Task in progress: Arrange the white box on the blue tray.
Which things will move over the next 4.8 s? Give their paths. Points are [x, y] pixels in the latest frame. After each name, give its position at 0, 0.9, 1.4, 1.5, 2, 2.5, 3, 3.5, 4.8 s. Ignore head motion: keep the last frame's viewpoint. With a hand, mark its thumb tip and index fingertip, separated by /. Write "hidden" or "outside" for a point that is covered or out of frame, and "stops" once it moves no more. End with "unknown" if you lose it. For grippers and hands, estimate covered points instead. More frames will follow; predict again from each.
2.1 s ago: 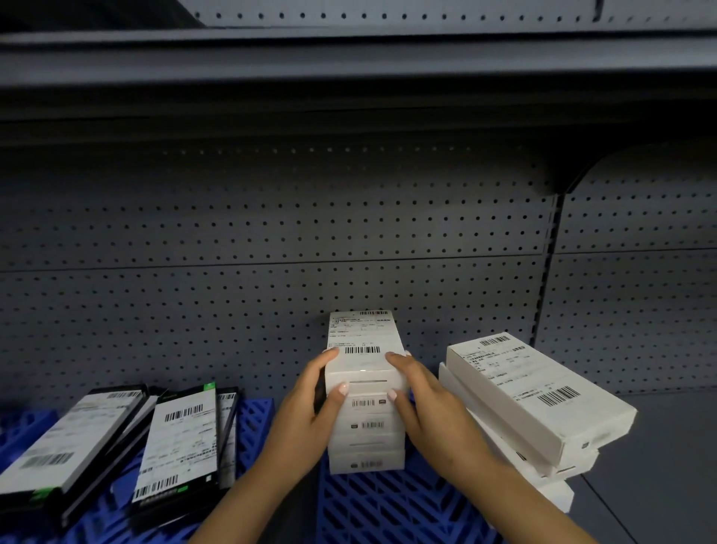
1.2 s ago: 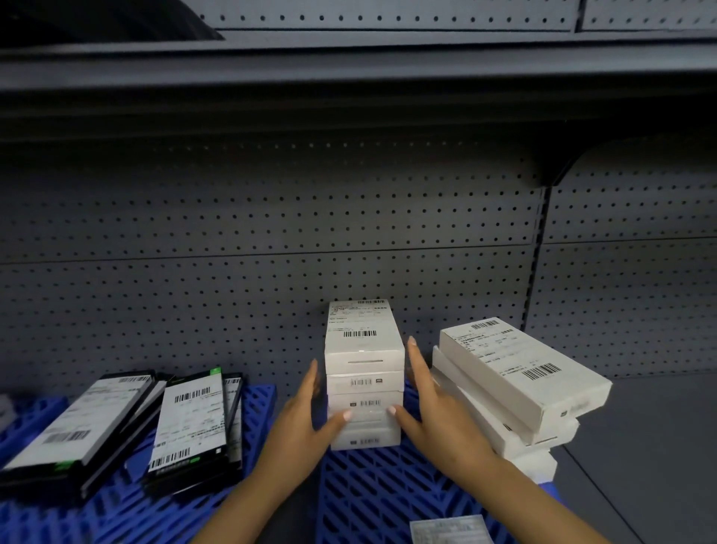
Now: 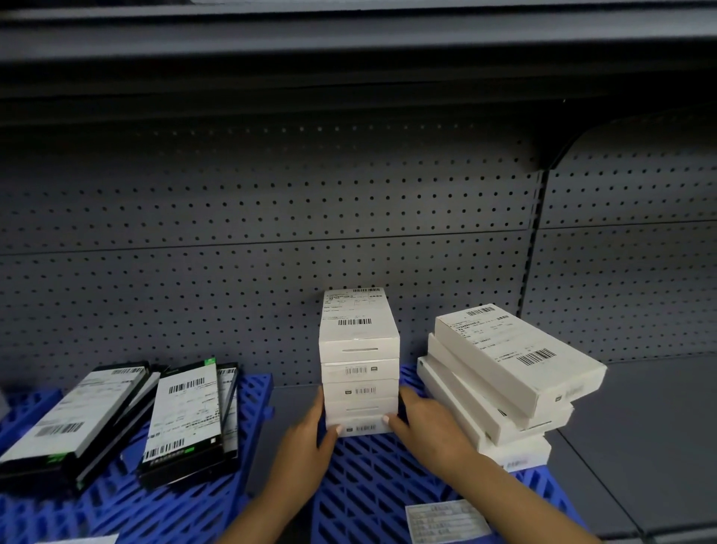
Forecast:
stack of white boxes: [512, 384] [512, 384] [512, 384] [512, 384] [512, 384] [501, 383] [473, 360] [469, 357] [479, 357]
left hand: [343, 422]/[329, 374] [342, 414]/[332, 376] [345, 443]/[316, 383] [350, 457]/[329, 393] [451, 499]/[431, 417] [498, 455]/[465, 384] [456, 416]/[439, 377] [453, 409]/[441, 382] [456, 388]/[438, 354]
right hand: [383, 407]/[386, 389] [387, 407]/[388, 392] [400, 451]/[411, 387] [416, 475]/[423, 403] [562, 511]/[567, 444] [533, 443]/[526, 430] [503, 411]/[496, 406] [498, 404]/[492, 398] [509, 383]/[512, 393]

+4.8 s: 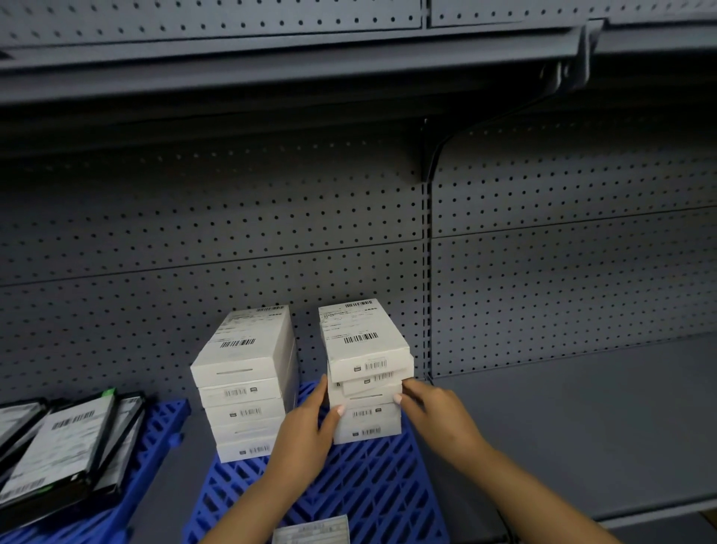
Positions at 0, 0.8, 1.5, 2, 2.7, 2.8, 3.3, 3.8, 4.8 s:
left hand: [344, 402]/[332, 368] [353, 387]/[329, 351] [341, 387]/[342, 394] [341, 386]/[346, 383] [339, 379]/[300, 331] [336, 373]/[318, 330] [335, 364]/[339, 335] [333, 364]/[336, 338] [347, 424]/[343, 387]
right hand: [395, 393]/[398, 403] [390, 385]/[411, 328] [393, 382]/[393, 340] [392, 386]/[395, 342] [382, 369]/[390, 318] [382, 366]/[381, 324] [388, 355]/[381, 324] [385, 360]/[381, 325] [391, 420]/[386, 393]

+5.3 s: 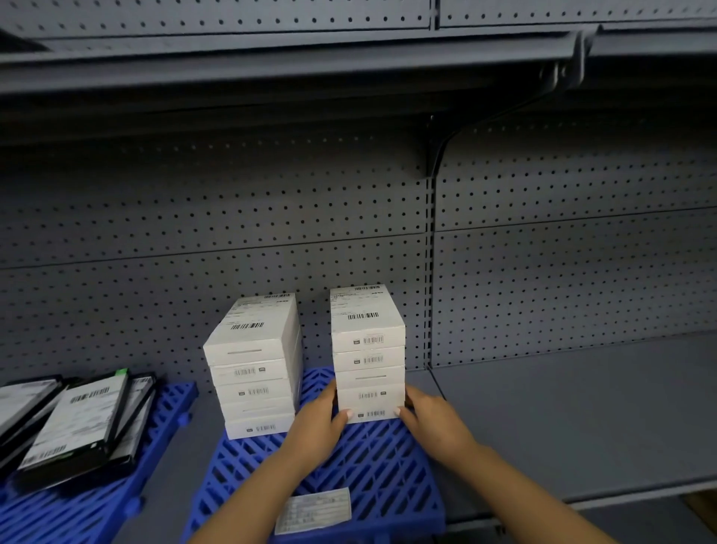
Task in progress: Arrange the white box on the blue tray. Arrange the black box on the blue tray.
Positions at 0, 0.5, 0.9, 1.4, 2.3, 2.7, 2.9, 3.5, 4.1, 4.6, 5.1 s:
black box with white label and green tab: [75, 423] [75, 423] [75, 423] [75, 423] [75, 423] [75, 423] [75, 423] [78, 411] [92, 410] stops
left hand: [352, 407]/[346, 372] [352, 435]/[336, 389] [258, 441]/[250, 414] [242, 428]/[244, 405] [205, 446]/[192, 400] [89, 480]/[123, 425] [49, 476]/[76, 425] [43, 471]/[65, 417] [55, 469]/[76, 415] [59, 491]/[73, 416] [61, 488]/[75, 416]
right hand: [395, 405]/[390, 385] [407, 424]/[402, 409] [347, 434]/[344, 408] [290, 422]/[295, 413] [269, 435]/[271, 408] [218, 442]/[243, 403] [148, 460]/[184, 419] [46, 484]/[60, 420] [67, 483]/[66, 425] [93, 483]/[82, 422] [83, 480]/[73, 420]

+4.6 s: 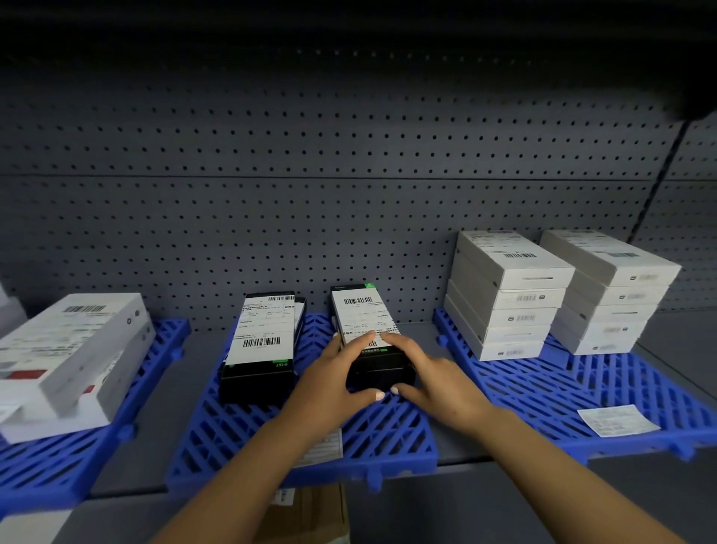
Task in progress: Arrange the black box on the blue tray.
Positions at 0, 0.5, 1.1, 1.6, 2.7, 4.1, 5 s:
black box with white label and green tab: [365, 323] [366, 323] [365, 318] [366, 316] [287, 282] [254, 325] [254, 325]
black box with white label: [364, 318] [364, 318] [364, 318] [364, 318] [364, 318] [360, 331] [356, 332]
left hand: [385, 389]/[377, 325] [377, 387]/[376, 325] [368, 385]/[372, 318] [375, 386]/[373, 314] [305, 341]/[296, 291] [389, 379]/[377, 326] [381, 364]/[375, 330]
right hand: [393, 386]/[382, 331] [390, 382]/[383, 328] [395, 375]/[384, 321] [389, 382]/[391, 317] [322, 347]/[317, 298] [405, 386]/[398, 345] [403, 387]/[391, 368]

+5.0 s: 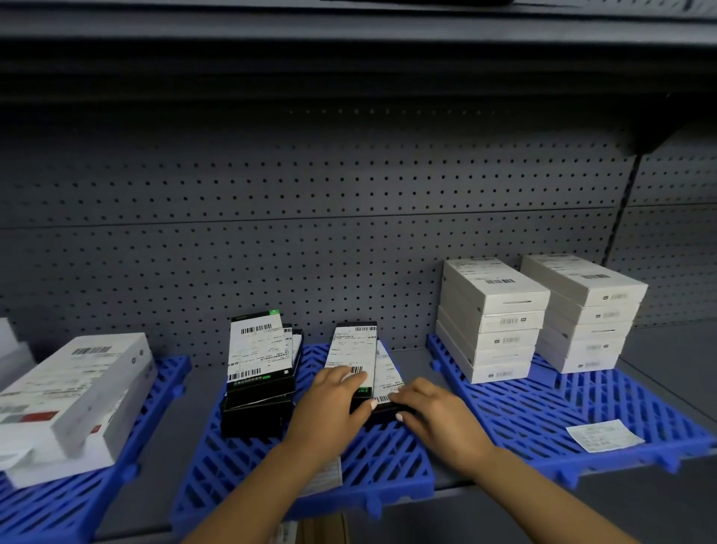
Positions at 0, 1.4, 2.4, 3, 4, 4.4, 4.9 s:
black box with white label: [352, 360] [264, 331] [264, 331] [264, 331] [264, 331] [268, 329] [276, 329]
black box with white label: [387, 379] [369, 378] [370, 376] [380, 381] [365, 359] [375, 371] [375, 371]
left hand: [376, 391]/[369, 358] [378, 415]/[373, 384] [364, 399]/[364, 381] [382, 409]/[380, 377] [356, 390]/[367, 351] [303, 381]/[307, 344] [297, 350]/[275, 302]
right hand: [398, 412]/[386, 394] [403, 422]/[382, 395] [421, 403]/[400, 370] [411, 405]/[394, 386] [381, 381]/[368, 361] [336, 371]/[326, 346] [343, 379]/[331, 344]

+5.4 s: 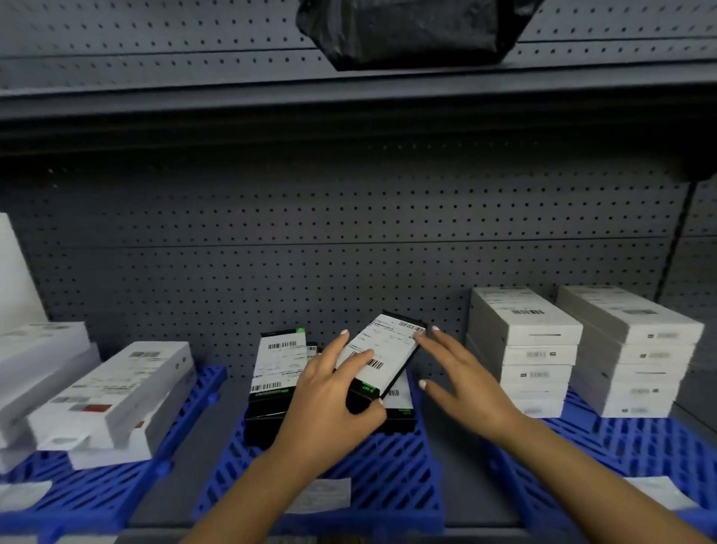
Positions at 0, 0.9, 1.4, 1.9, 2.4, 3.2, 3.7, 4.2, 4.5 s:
black box with white label and green tab: [279, 363] [279, 363] [279, 363] [279, 363] [279, 363] [288, 370] [322, 377] [346, 364] [348, 373]
black box with white label: [379, 353] [398, 373] [403, 373] [404, 361] [381, 356] [301, 391] stops
left hand: [383, 395]/[377, 343] [413, 413]/[384, 373] [390, 424]/[381, 379] [384, 413]/[389, 372] [379, 407]/[389, 353] [286, 411]/[293, 367] [276, 431]/[296, 394] [322, 421]/[326, 349] [303, 419]/[327, 352]
right hand: [421, 380]/[415, 329] [408, 419]/[401, 371] [413, 419]/[400, 375] [412, 413]/[401, 370] [407, 408]/[395, 359] [317, 420]/[313, 371] [342, 387]/[336, 337] [379, 377]/[369, 344] [374, 393]/[380, 340]

